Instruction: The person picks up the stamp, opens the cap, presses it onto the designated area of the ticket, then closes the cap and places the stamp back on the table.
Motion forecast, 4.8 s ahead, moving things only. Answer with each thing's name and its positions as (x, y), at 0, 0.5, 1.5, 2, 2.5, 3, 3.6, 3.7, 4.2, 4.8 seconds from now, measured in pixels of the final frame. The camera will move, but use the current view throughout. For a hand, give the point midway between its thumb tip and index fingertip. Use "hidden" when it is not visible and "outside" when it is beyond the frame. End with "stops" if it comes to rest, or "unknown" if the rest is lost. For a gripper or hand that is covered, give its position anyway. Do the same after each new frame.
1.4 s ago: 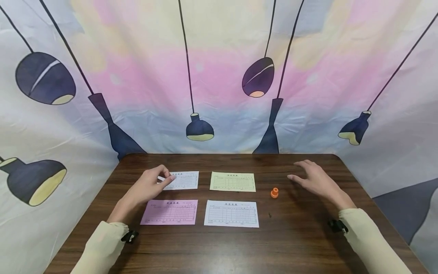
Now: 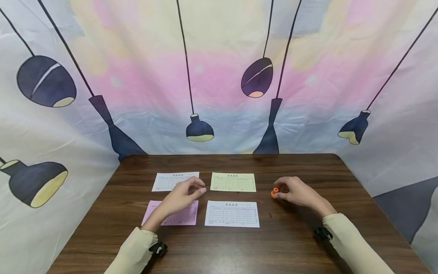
small orange stamp: (275, 192) (275, 192) (265, 186) (258, 184) (250, 184) stops
round orange stamp cap: (274, 196) (274, 196) (261, 188) (252, 185) (244, 184) (242, 184) stops
left hand: (199, 189) (214, 191) (231, 188) (234, 185) (238, 186) stops
right hand: (269, 192) (269, 193) (259, 186) (251, 186) (244, 186) (242, 187) (241, 187) (241, 187) (241, 188) (244, 190)

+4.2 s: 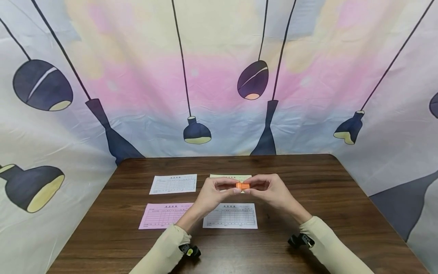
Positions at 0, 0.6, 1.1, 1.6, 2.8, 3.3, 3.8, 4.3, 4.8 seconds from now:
small orange stamp: (245, 186) (247, 188) (255, 185) (272, 178) (300, 167) stops
round orange stamp cap: (238, 186) (238, 187) (238, 184) (243, 183) (262, 195) (264, 196) (267, 197) stops
left hand: (235, 188) (235, 189) (235, 187) (239, 186) (258, 198) (262, 199) stops
right hand: (239, 189) (241, 191) (250, 187) (268, 180) (297, 169) (301, 167) stops

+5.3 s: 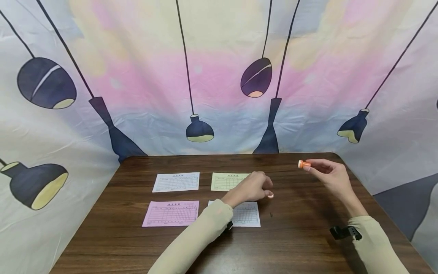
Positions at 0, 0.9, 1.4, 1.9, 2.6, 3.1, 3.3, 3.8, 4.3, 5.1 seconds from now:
small orange stamp: (305, 165) (298, 165) (294, 166) (277, 165) (262, 169) (256, 169) (252, 168) (240, 166) (222, 165) (205, 160)
left hand: (267, 191) (228, 182) (200, 181) (182, 179) (163, 182) (157, 183) stops
right hand: (302, 166) (295, 166) (291, 166) (274, 166) (258, 169) (251, 167) (247, 166) (233, 164) (214, 164) (198, 160)

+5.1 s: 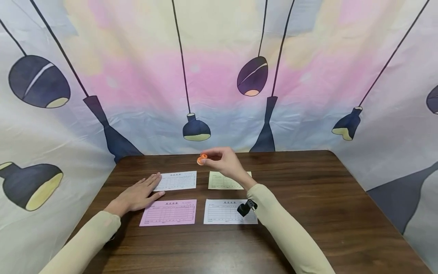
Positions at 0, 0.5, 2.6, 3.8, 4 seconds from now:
small orange stamp: (202, 159) (198, 162) (188, 175) stops
right hand: (195, 159) (190, 161) (180, 175) (181, 182) (182, 182)

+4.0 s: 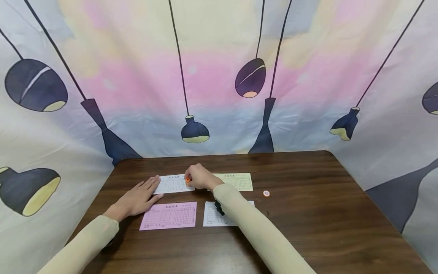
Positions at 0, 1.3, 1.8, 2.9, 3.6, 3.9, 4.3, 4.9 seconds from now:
small orange stamp: (188, 180) hidden (187, 180) (187, 177) (201, 174) (211, 175) (222, 174) (238, 174)
right hand: (181, 185) (182, 183) (183, 185) (178, 178) (193, 176) (203, 176) (213, 176) (229, 176)

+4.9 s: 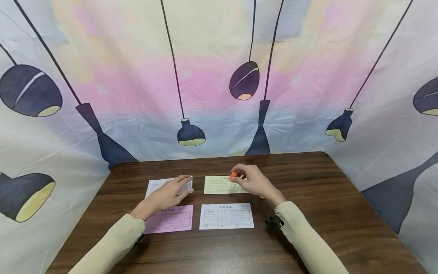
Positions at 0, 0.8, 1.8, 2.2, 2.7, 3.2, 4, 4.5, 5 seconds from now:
small orange stamp: (233, 176) (242, 178) (240, 174) (242, 174) (242, 176) (242, 182) stops
left hand: (186, 184) (202, 186) unknown
right hand: (224, 178) (234, 180) (232, 176) (233, 175) (235, 177) (235, 183) (237, 187) stops

